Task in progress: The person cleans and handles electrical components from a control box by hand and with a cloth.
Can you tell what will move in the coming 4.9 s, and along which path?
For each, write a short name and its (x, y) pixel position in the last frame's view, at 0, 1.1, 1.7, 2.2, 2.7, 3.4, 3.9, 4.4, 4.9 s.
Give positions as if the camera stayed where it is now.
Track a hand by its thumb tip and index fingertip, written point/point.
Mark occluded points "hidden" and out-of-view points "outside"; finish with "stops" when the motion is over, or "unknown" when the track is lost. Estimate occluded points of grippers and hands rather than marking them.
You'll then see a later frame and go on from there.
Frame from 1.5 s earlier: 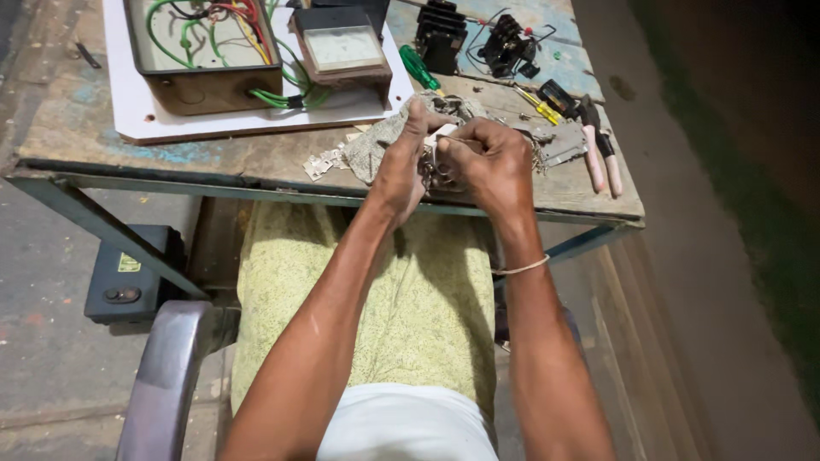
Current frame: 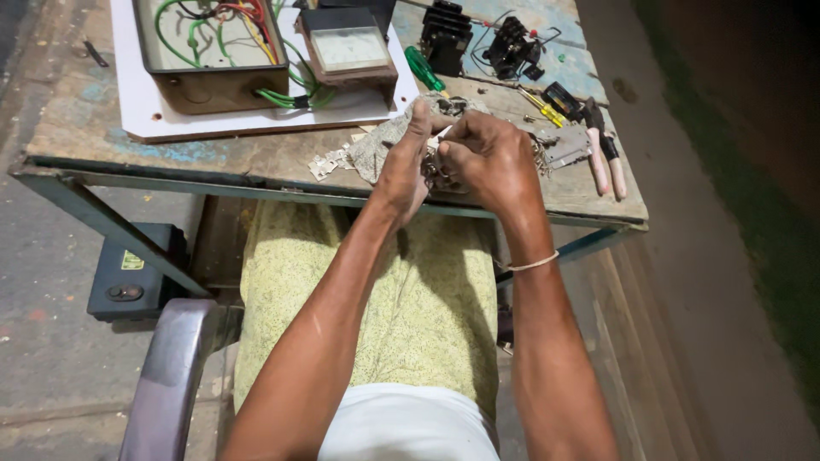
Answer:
white contactor coil with wire leads: (437, 143) (441, 142) (439, 143) (442, 143) (438, 146) (460, 156) (443, 182) (416, 155) (412, 159)
small brown sandpaper piece: hidden hidden hidden hidden (511, 155) hidden hidden (445, 169) (434, 146)
left hand: (414, 109)/(461, 129) (414, 112)/(455, 127) (411, 110)/(454, 125) (412, 109)/(455, 124) (425, 140)/(445, 112) (453, 159)/(455, 118) (461, 157)/(441, 164) (399, 127)/(404, 128) (398, 143)/(418, 150)
right hand: (447, 149)/(454, 150) (448, 143)/(453, 146) (447, 153)/(453, 157) (451, 147)/(452, 152) (511, 146)/(512, 142) (480, 150)/(475, 140) (464, 156)/(456, 143) (449, 154)/(440, 166) (433, 135)/(434, 161)

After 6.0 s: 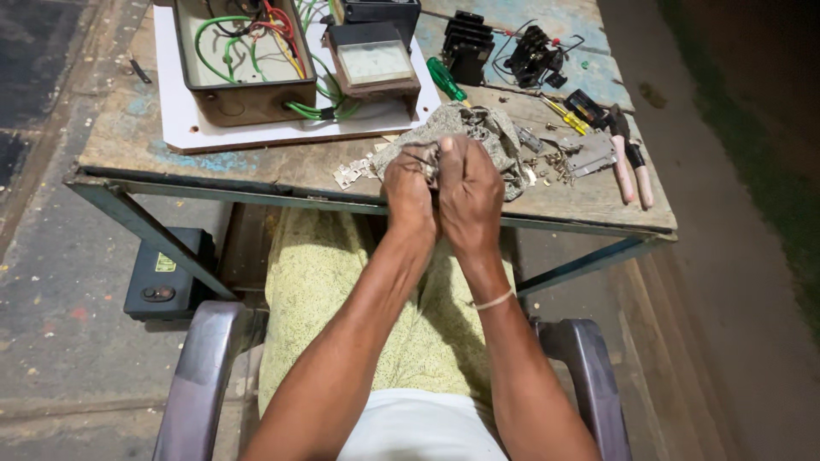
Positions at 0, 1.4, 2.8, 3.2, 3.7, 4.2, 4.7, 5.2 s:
right hand: (450, 138)/(447, 156) (450, 176)/(456, 170) (459, 181)/(461, 174) (450, 184)/(454, 177) (456, 185)/(458, 176) (464, 181)/(472, 166) (444, 200)/(462, 165) (458, 197)/(476, 157)

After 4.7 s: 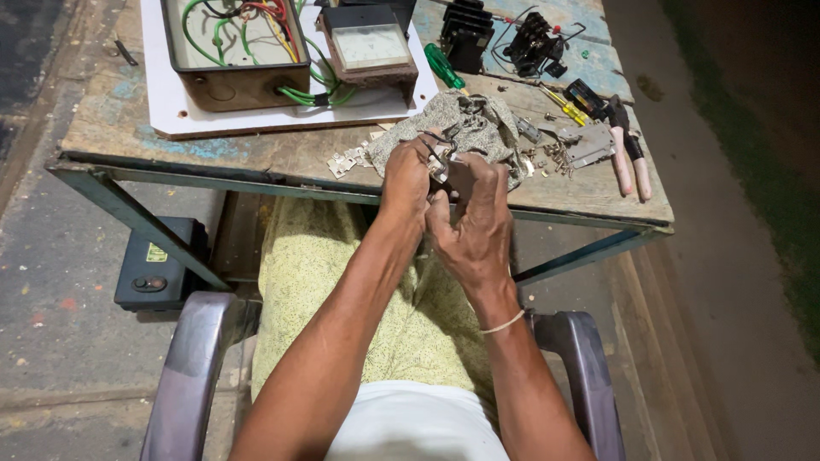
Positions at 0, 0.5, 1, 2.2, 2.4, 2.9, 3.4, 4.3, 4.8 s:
small brown sandpaper piece: (459, 181) (464, 176) (467, 188) (472, 186) (475, 189) (472, 187) (475, 189) (473, 188) (479, 191)
right hand: (443, 191)/(463, 156) (457, 188)/(477, 147) (453, 190)/(459, 170) (453, 180)/(461, 172) (450, 182)/(458, 175) (454, 183)/(462, 177) (455, 184)/(463, 181) (456, 186)/(462, 185) (460, 184)/(468, 182)

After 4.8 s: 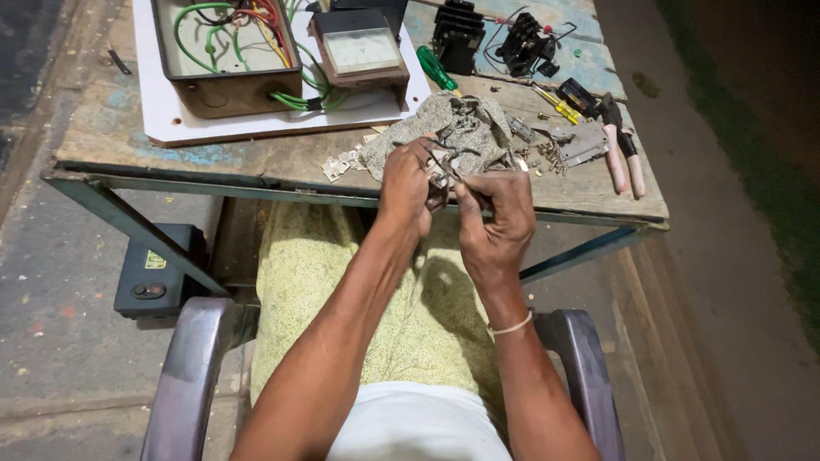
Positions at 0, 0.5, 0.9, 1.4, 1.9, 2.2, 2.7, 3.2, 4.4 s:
white contactor coil with wire leads: (437, 170) (438, 158) (483, 104) (507, 78) (454, 97) (503, 72) (502, 82) (491, 84) hidden
small brown sandpaper piece: (474, 191) (511, 192) (566, 173) (601, 158) (544, 163) (543, 165) (613, 169) (586, 165) hidden
grey cleaning cloth: (451, 132) (451, 132) (451, 132) (451, 132) (451, 132) (451, 132) (451, 132) (441, 154) (543, 92)
left hand: (431, 137)/(436, 151) (423, 132)/(435, 142) (471, 92)/(466, 101) (506, 75)/(495, 65) (452, 94)/(440, 86) (501, 67)/(492, 51) (500, 82)/(493, 59) (459, 147)/(479, 126) (519, 28)/(536, 16)
right hand: (454, 185)/(463, 182) (499, 189)/(520, 175) (560, 171)/(570, 157) (585, 148)/(589, 155) (530, 149)/(537, 158) (529, 156)/(535, 160) (627, 146)/(614, 151) (571, 158)/(572, 165) (607, 86)/(593, 67)

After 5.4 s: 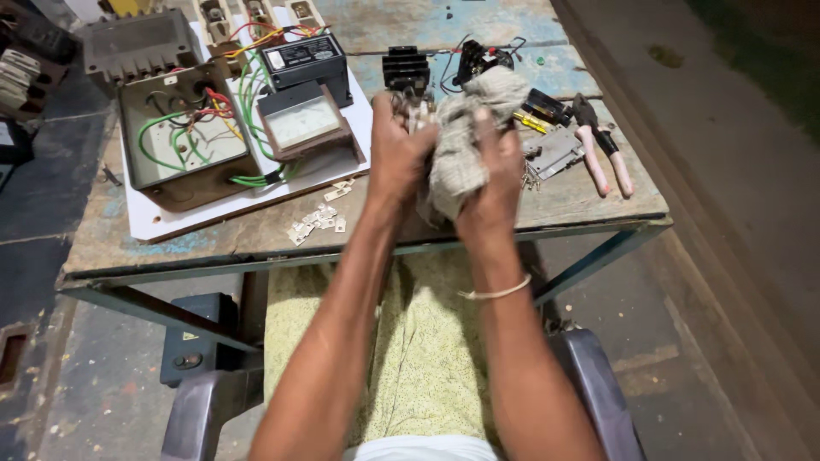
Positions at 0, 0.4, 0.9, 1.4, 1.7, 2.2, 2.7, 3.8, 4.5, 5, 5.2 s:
white contactor coil with wire leads: (415, 115) (381, 131) (344, 153) (344, 158) (334, 161) hidden hidden hidden (337, 239) (332, 254) (323, 243)
grey cleaning cloth: (469, 138) (360, 151) (226, 221) (274, 194) (214, 250) (174, 267) (120, 290) (100, 284) (203, 300) (218, 252) (181, 292)
left hand: (437, 117)/(419, 97) (397, 130)/(403, 126) (347, 139)/(354, 131) (355, 146)/(356, 142) (342, 148)/(344, 145) (319, 157)/(330, 131) (290, 171)/(327, 155) (273, 213)/(296, 187) (295, 217)/(321, 195) (295, 219)/(326, 202) (286, 210)/(313, 196)
right hand: (484, 115)/(474, 113) (423, 118)/(446, 95) (376, 151)/(384, 126) (399, 130)/(396, 122) (381, 186)/(382, 163) (366, 192)/(380, 163) (358, 240)/(335, 213) (331, 276)/(307, 257) (385, 263)/(358, 248) (361, 203)/(378, 200) (348, 243)/(365, 225)

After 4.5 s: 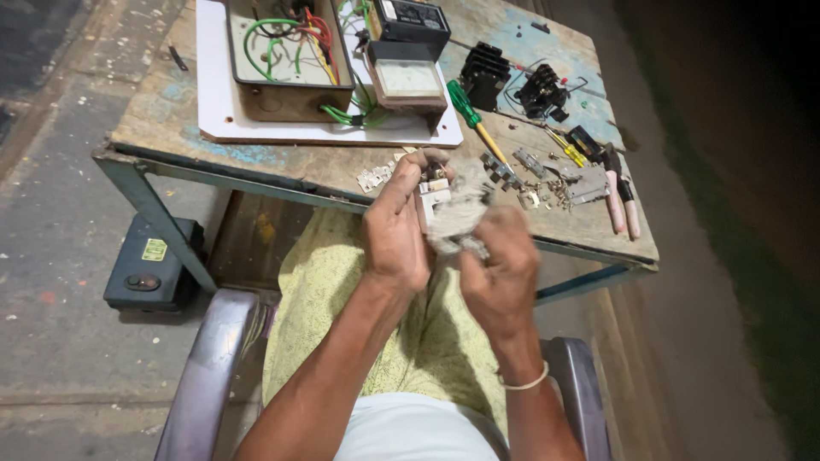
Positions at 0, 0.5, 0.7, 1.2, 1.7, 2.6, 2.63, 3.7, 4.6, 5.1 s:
white contactor coil with wire leads: (436, 205) (435, 217) (428, 204) (432, 219) (440, 217) (463, 207) (466, 207) (465, 210) (468, 215) (480, 210)
grey cleaning cloth: (461, 211) (469, 172) (460, 197) (463, 206) (466, 208) (491, 232) (496, 233) (490, 236) (500, 217) (508, 212)
left hand: (408, 170)/(438, 159) (421, 172)/(447, 168) (413, 161)/(435, 158) (445, 177)/(439, 158) (455, 187)/(453, 166) (458, 169)/(466, 153) (459, 171)/(466, 153) (452, 181)/(457, 178) (447, 183)/(461, 185) (471, 193)/(469, 193)
right hand: (475, 242)/(455, 220) (466, 181)/(476, 184) (451, 212)/(462, 202) (449, 221)/(458, 220) (461, 231)/(456, 214) (483, 220)/(471, 215) (492, 217)/(473, 212) (483, 233)/(493, 229) (502, 217)/(505, 211) (501, 209)/(502, 222)

